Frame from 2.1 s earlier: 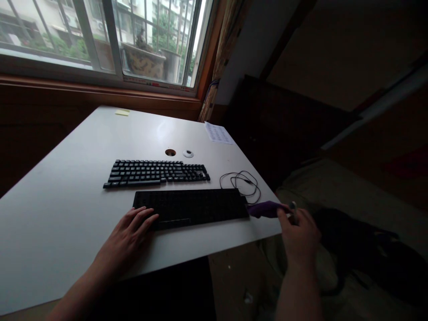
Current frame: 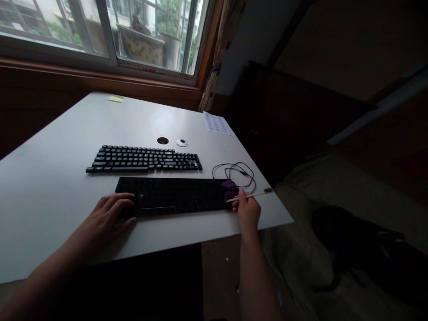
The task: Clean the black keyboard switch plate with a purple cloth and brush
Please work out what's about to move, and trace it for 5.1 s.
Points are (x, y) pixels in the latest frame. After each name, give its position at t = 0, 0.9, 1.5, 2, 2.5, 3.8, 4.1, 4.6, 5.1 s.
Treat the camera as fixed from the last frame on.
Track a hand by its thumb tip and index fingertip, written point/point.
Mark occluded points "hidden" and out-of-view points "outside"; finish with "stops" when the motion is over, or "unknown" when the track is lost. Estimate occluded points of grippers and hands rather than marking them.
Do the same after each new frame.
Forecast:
purple cloth: (231, 190) (229, 191) (229, 190) (224, 190) (224, 190) (219, 193) stops
white toothbrush with dark bristles: (249, 195) (251, 196) (215, 189) (223, 191) (215, 192) (224, 199) (225, 201) (227, 202) (229, 202)
left hand: (134, 220)/(133, 207) (134, 219)/(133, 207) (134, 219)/(133, 207) (134, 219)/(132, 207) (135, 219)/(133, 207) (134, 219)/(133, 207) (134, 218)/(133, 206) (133, 218)/(133, 207) (167, 199)/(170, 183)
right hand: (242, 188)/(236, 198) (242, 189)/(237, 200) (207, 185)/(209, 200) (215, 185)/(217, 200) (205, 190)/(210, 204) (214, 193)/(212, 206) stops

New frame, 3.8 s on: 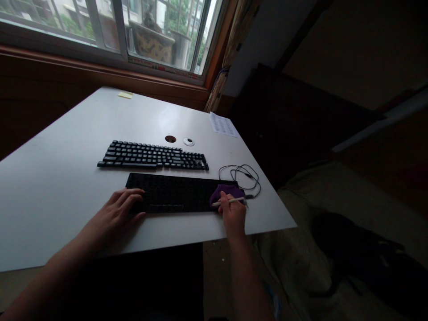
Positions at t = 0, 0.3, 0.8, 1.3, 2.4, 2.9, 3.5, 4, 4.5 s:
left hand: (144, 214)/(143, 202) (144, 214)/(143, 202) (143, 214)/(143, 203) (176, 197)/(179, 181) (182, 197)/(185, 176) stops

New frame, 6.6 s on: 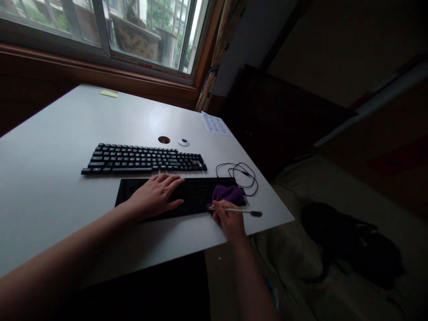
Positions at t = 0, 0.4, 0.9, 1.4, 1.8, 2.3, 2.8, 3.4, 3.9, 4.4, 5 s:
white toothbrush with dark bristles: (235, 210) (236, 207) (242, 211) (236, 214) (233, 216) (238, 213) (255, 204) (251, 203) (248, 217) (244, 222) (240, 200)
right hand: (215, 202)/(215, 217) (217, 199)/(216, 214) (222, 200)/(218, 209) (216, 203)/(215, 217) (212, 205)/(213, 217) (220, 203)/(218, 216) (239, 195)/(234, 206) (234, 195)/(231, 207) (228, 206)/(226, 214) (224, 205)/(222, 212) (225, 194)/(226, 207)

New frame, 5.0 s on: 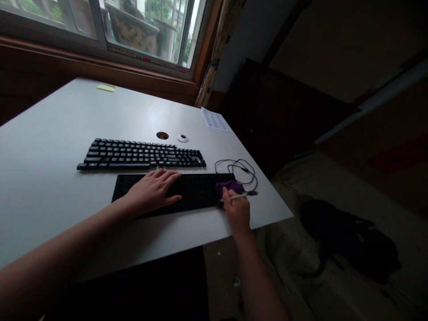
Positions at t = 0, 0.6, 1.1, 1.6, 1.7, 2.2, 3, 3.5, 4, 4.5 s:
white toothbrush with dark bristles: (239, 196) (243, 199) (245, 192) (237, 180) (239, 179) (239, 180) (253, 187) (243, 185) (247, 189) (243, 186)
right hand: (224, 190)/(224, 203) (226, 191)/(225, 204) (229, 185)/(225, 197) (227, 179)/(226, 192) (227, 178)/(225, 192) (227, 179)/(225, 192) (240, 181)/(233, 192) (230, 182)/(226, 193) (235, 183)/(228, 194) (229, 183)/(226, 194)

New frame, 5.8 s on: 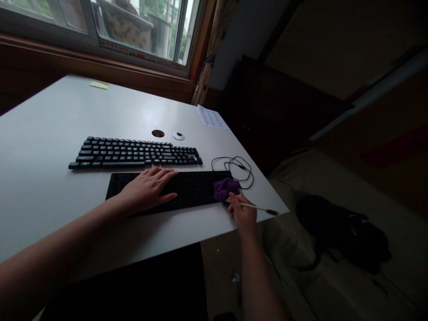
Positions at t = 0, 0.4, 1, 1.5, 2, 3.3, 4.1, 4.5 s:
white toothbrush with dark bristles: (252, 207) (251, 206) (245, 209) (262, 205) (262, 203) (248, 204) stops
right hand: (230, 194)/(229, 208) (228, 194)/(227, 208) (224, 198)/(224, 211) (245, 191)/(240, 201) (241, 192)/(237, 202) (228, 193)/(229, 208) (229, 192)/(228, 206) (231, 194)/(227, 202)

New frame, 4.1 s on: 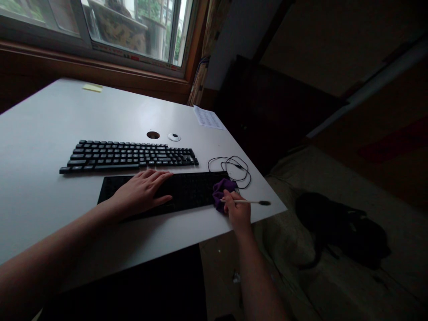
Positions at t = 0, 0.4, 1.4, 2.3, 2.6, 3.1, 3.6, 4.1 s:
white toothbrush with dark bristles: (245, 202) (245, 204) (245, 203) (256, 204) (255, 207) (257, 203) (257, 201) (252, 191)
right hand: (225, 192)/(224, 206) (226, 194)/(223, 203) (224, 193)/(225, 207) (238, 191)/(233, 199) (236, 192)/(230, 199) (241, 188)/(235, 197) (243, 187)/(236, 196) (235, 182)/(231, 193)

